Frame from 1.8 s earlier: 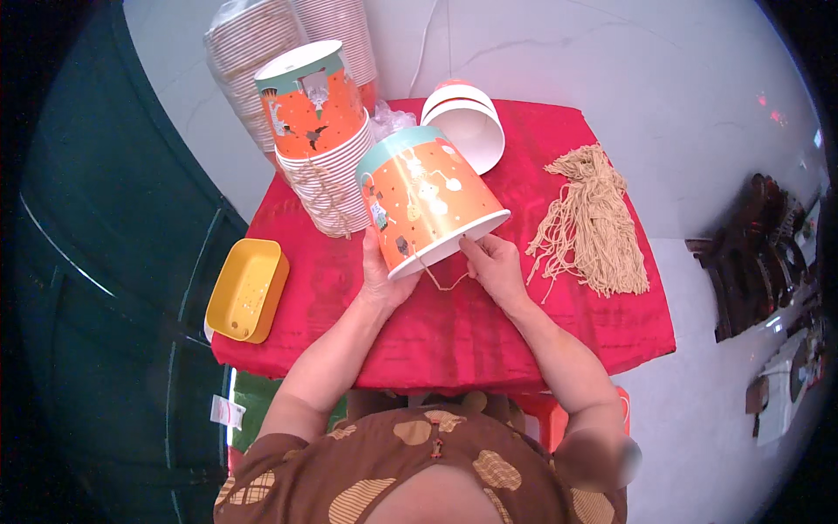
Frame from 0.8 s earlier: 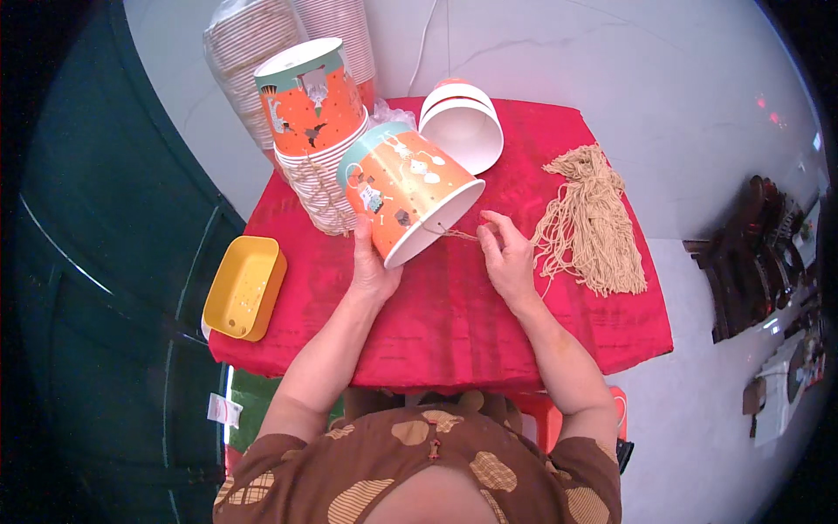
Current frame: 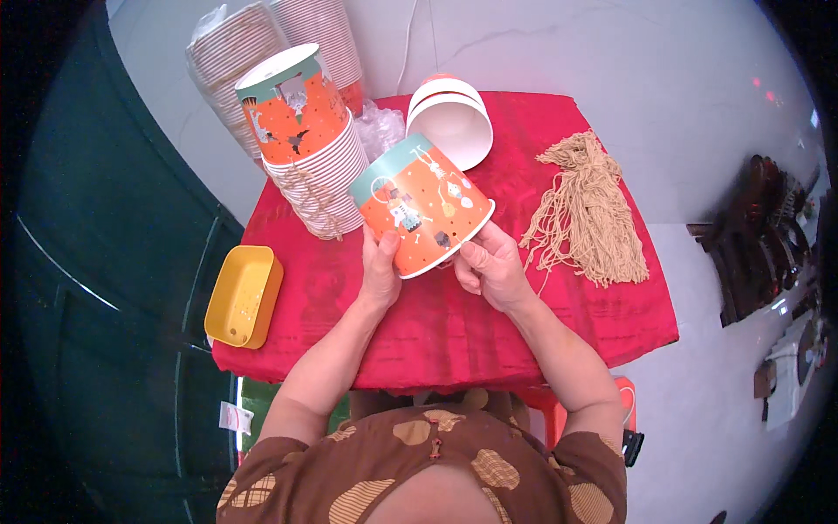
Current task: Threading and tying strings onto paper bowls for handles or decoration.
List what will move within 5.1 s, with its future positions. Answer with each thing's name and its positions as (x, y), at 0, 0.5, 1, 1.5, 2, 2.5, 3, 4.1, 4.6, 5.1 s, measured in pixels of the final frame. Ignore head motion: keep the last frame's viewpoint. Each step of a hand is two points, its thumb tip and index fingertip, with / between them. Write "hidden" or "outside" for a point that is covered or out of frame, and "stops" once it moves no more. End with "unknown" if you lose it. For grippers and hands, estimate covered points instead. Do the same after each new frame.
orange patterned paper bowl: (422, 207) (413, 202) (423, 209) (409, 202) (392, 195) (392, 195) (408, 203) (426, 194) (407, 206) (405, 204)
tan string: (446, 265) (436, 263) (440, 275) (444, 276) (446, 267) (450, 253) (459, 262) (492, 219) (451, 227) (455, 257)
left hand: (391, 232)/(386, 201) (375, 226)/(390, 202) (390, 229)/(393, 204) (394, 236)/(366, 201) (410, 249)/(326, 199) (387, 236)/(331, 197) (395, 241)/(359, 194) (376, 218)/(400, 204) (346, 212)/(383, 196) (362, 222)/(367, 192)
right hand: (466, 240)/(448, 236) (478, 233)/(456, 238) (463, 245)/(452, 247) (464, 240)/(466, 254) (459, 239)/(462, 255) (489, 217)/(474, 221) (482, 221)/(465, 237) (441, 271)/(437, 259) (439, 272)/(430, 255) (491, 226)/(481, 221)

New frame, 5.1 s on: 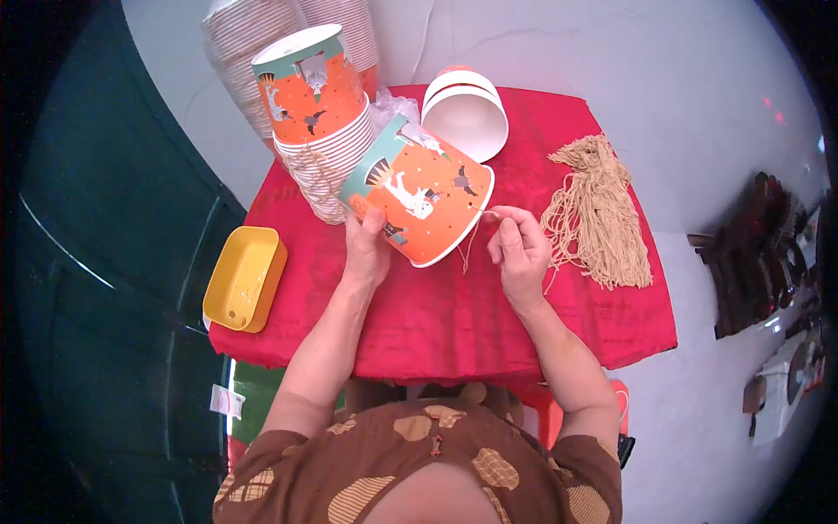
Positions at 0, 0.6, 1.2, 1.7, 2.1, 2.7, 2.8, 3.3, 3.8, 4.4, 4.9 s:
orange patterned paper bowl: (419, 193) (430, 196) (422, 200) (419, 193) (318, 181) (207, 59) (214, 48) (278, 20) (303, 40) (308, 56) (309, 60)
tan string: (467, 249) (463, 271) (441, 283) (447, 280) (370, 278) hidden hidden hidden (319, 100) (314, 123) (316, 128)
left hand: (376, 208)/(380, 179) (395, 209)/(386, 185) (391, 211)/(380, 187) (397, 218)/(367, 184) (288, 246)/(259, 193) (174, 81)/(163, 79) (184, 64)/(172, 63) (258, 18)/(239, 16) (294, 30)/(276, 20) (302, 49)/(273, 33) (299, 55)/(271, 38)
right hand: (506, 221)/(495, 215) (468, 238)/(463, 247) (436, 260)/(433, 269) (518, 210)/(503, 209) (511, 212)/(501, 218) (500, 218)/(495, 229) (498, 218)/(493, 230) (493, 223)/(490, 235) stops

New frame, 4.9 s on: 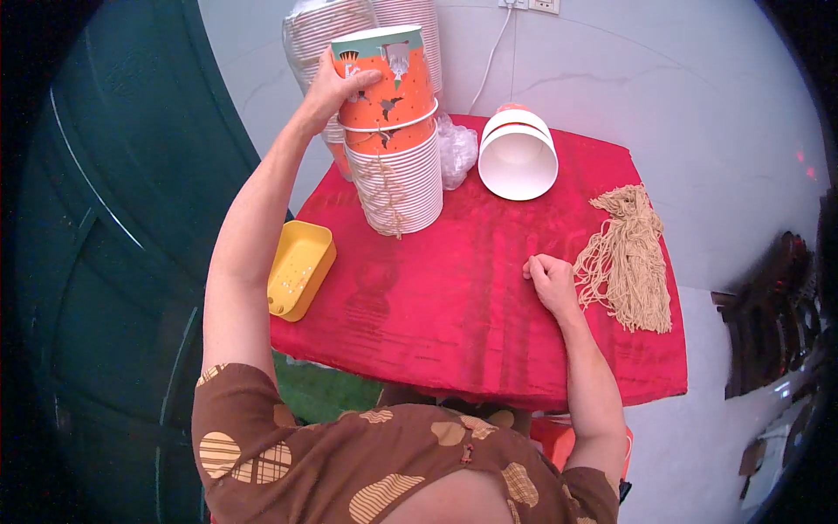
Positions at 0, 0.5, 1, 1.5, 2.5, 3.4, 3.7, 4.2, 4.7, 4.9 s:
orange patterned paper bowl: (385, 79) (384, 84) (383, 86) (383, 88) (383, 91) (382, 92) (387, 97) stops
left hand: (380, 72)/(351, 50) (383, 80)/(349, 51) (379, 84)/(351, 54) (381, 86)/(358, 56) (378, 91)/(350, 59) (379, 95)/(354, 64) (339, 52)/(319, 42) (425, 46)/(428, 40) (430, 48)/(416, 38) (423, 36)/(413, 30)

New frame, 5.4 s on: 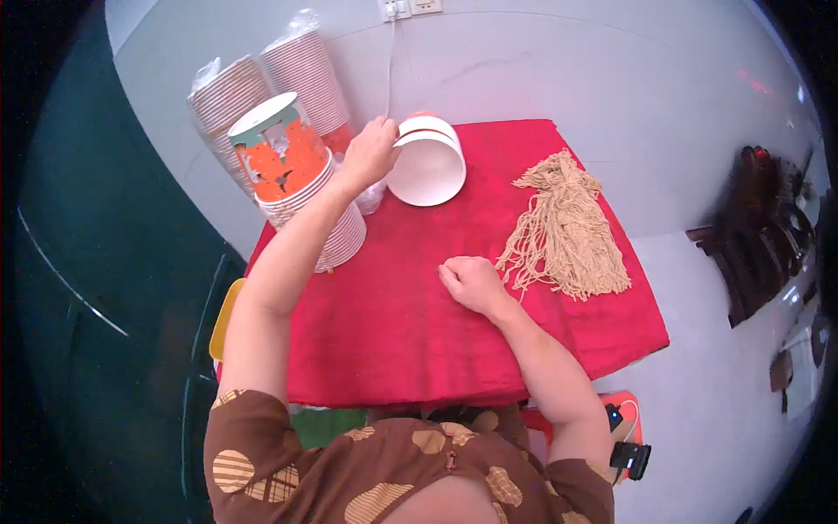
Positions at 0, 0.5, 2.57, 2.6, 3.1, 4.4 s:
orange patterned paper bowl: (427, 168) (428, 170) (388, 243) stops
tan string: hidden hidden hidden hidden (522, 302) (444, 324)
left hand: (396, 146)/(391, 135) (401, 144)/(400, 140) (326, 228)/(324, 232) (324, 230)/(321, 232) (347, 256)/(340, 250) (430, 317)/(424, 336)
right hand: (441, 271)/(450, 278) (438, 276)/(450, 283) (510, 255)/(506, 253) (513, 255)/(509, 254) (528, 301)/(524, 295) (445, 330)/(452, 327)

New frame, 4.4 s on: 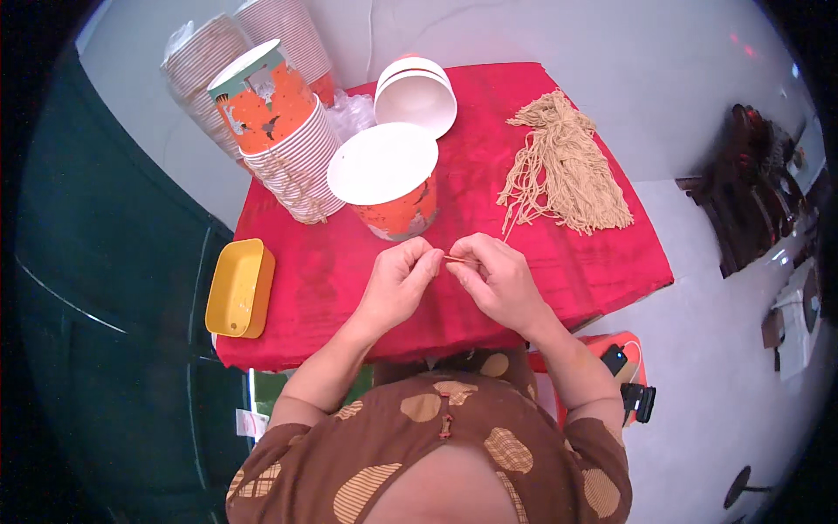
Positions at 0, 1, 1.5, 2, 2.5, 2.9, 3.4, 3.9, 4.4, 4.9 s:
tan string: (454, 258) (443, 184) (441, 182) (439, 180) (438, 181) (439, 182) (436, 190) (443, 180) (438, 180) (436, 178)
left hand: (438, 253)/(432, 273) (370, 233)/(370, 249) (368, 235)/(368, 251) (359, 199)/(360, 211) (398, 161)/(408, 152) (408, 168)/(423, 155) (425, 192)/(423, 185) (404, 163)/(398, 162) (400, 165)/(394, 165) (408, 164)/(412, 157)
right hand: (456, 265)/(464, 261) (454, 188)/(459, 197) (452, 186)/(457, 194) (449, 182)/(453, 188) (445, 180)/(449, 185) (447, 180)/(447, 184) (447, 186)/(442, 195) (455, 180)/(454, 187) (449, 180)/(450, 189) (446, 178)/(446, 185)

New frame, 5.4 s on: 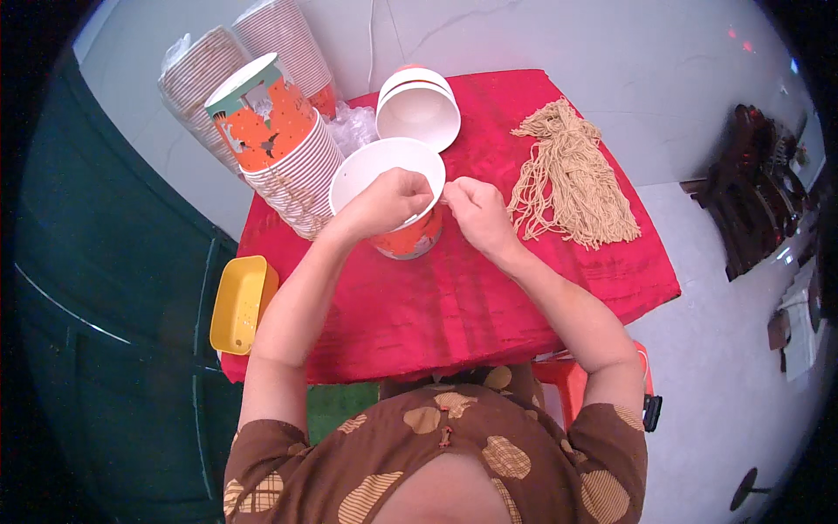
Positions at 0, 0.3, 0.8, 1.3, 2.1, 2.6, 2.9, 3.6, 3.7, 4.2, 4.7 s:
orange patterned paper bowl: (392, 196) (393, 196) (396, 208) (396, 211) (402, 210) (399, 211) (397, 209) (397, 210) (398, 212) (392, 215) (386, 218)
tan string: (439, 200) (446, 213) (442, 234) (443, 241) (448, 249) (435, 262) (461, 282) (462, 282) (462, 283) (454, 277) (448, 277)
left hand: (425, 203)/(427, 205) (431, 212)/(431, 214) (432, 228)/(423, 232) (435, 246)/(429, 250) (440, 250)/(439, 258) (444, 257)/(439, 253) (442, 254)/(438, 255) (439, 254)/(438, 255) (439, 256)/(439, 256) (431, 244)/(427, 247) (428, 245)/(424, 246)
right hand: (446, 186)/(448, 201) (448, 198)/(458, 217) (445, 224)/(449, 239) (447, 243)/(459, 245) (458, 253)/(461, 260) (446, 274)/(446, 272) (454, 231)/(459, 231) (447, 244)/(440, 237) (447, 244)/(442, 240) (447, 247)/(444, 243) (445, 246)/(439, 250)

